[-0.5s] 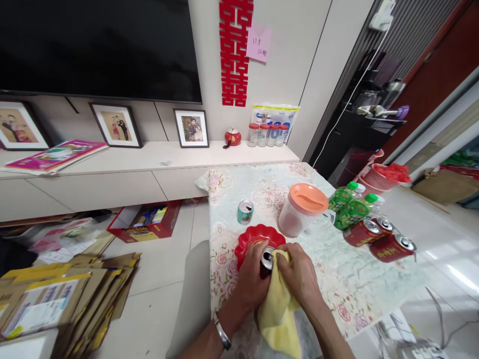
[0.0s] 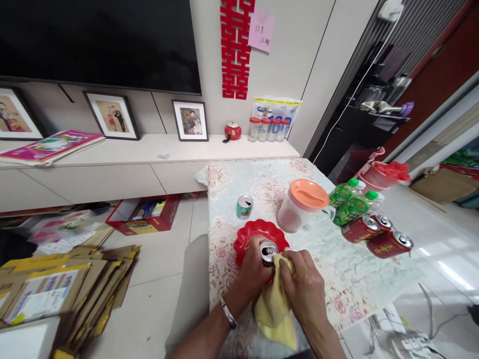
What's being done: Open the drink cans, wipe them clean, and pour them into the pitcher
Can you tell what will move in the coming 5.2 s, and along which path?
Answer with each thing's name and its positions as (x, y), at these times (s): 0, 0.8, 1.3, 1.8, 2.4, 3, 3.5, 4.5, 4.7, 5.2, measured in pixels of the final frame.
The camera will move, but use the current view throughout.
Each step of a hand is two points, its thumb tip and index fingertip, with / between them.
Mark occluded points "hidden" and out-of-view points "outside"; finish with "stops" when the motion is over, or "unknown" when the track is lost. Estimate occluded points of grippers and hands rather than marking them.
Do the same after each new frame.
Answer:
yellow cloth: (275, 305) (271, 311) (278, 310) (272, 312) (268, 308) (274, 309) (287, 305) (264, 303) (268, 304) (280, 299)
left hand: (275, 259)/(268, 242) (264, 255)/(266, 242) (275, 262)/(269, 241) (271, 262)/(266, 242) (267, 253)/(267, 243) (271, 262)/(265, 241) (274, 263)/(266, 242) (262, 252)/(265, 244) (269, 255)/(266, 242) (272, 266)/(266, 242)
right hand: (286, 260)/(281, 258) (271, 259)/(264, 263) (276, 265)/(272, 268) (271, 264)/(267, 267) (265, 259)/(263, 263) (274, 263)/(269, 262) (297, 264)/(299, 271) (264, 265)/(259, 243) (275, 270)/(263, 254) (284, 262)/(270, 260)

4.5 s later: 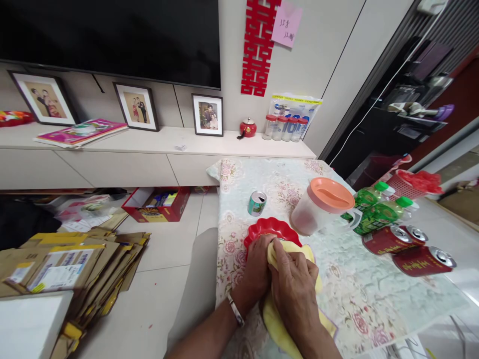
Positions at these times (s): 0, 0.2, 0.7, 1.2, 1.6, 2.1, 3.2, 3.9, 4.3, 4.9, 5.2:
yellow cloth: (278, 307) (282, 309) (296, 305) (292, 309) (299, 308) (292, 312) (290, 311) (299, 301) (300, 296) (300, 291) (301, 289)
left hand: (275, 251)/(278, 243) (282, 256)/(279, 241) (285, 268)/(280, 242) (287, 268)/(279, 240) (287, 268)/(279, 240) (281, 268)/(279, 240) (282, 270)/(278, 239) (285, 268)/(280, 241) (288, 269)/(280, 242) stops
right hand: (278, 265)/(275, 240) (290, 272)/(278, 253) (301, 265)/(284, 260) (295, 269)/(290, 265) (309, 258)/(305, 253) (290, 264)/(285, 262) (290, 266)/(283, 262) (285, 238)/(283, 242) (283, 233)/(283, 242) (286, 239)/(282, 241) (285, 239)/(283, 240)

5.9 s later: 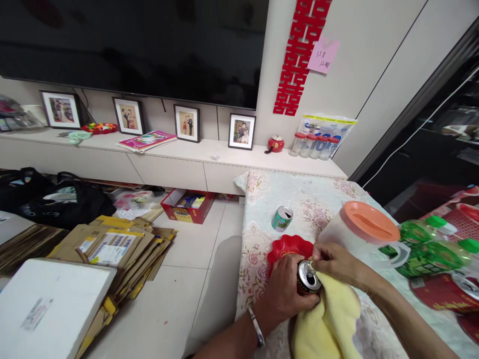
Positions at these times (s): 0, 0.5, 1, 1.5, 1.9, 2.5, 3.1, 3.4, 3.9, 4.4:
red drink can: (308, 279) (306, 280) (304, 280) (304, 278) (303, 278) (301, 275) stops
yellow cloth: (328, 319) (329, 319) (328, 335) (328, 336) (327, 335) (327, 338) stops
left hand: (315, 301)/(307, 264) (313, 305)/(308, 261) (311, 302)/(304, 264) (307, 296)/(307, 260) (312, 298)/(306, 263) (309, 292)/(305, 260) stops
right hand: (315, 266)/(321, 264) (316, 267)/(323, 264) (316, 271)/(324, 273) (315, 269)/(322, 270) (317, 271)/(325, 275) (316, 269)/(322, 271) (316, 269)/(322, 272) (317, 271)/(324, 276) (318, 269)/(322, 273) (316, 272)/(321, 278)

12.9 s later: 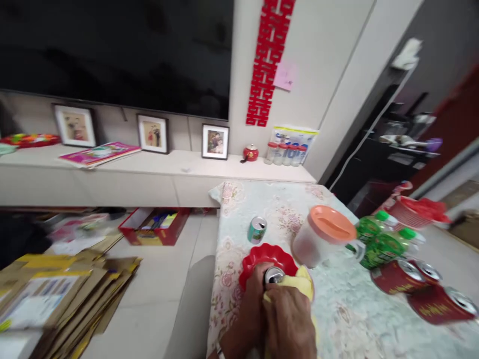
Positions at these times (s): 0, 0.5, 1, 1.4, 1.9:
yellow cloth: (301, 291) (302, 287) (307, 303) outside outside
right hand: (268, 301)/(263, 297) (278, 293)/(272, 304) (274, 294)/(263, 288) (293, 302)/(278, 294) (292, 279)/(285, 276)

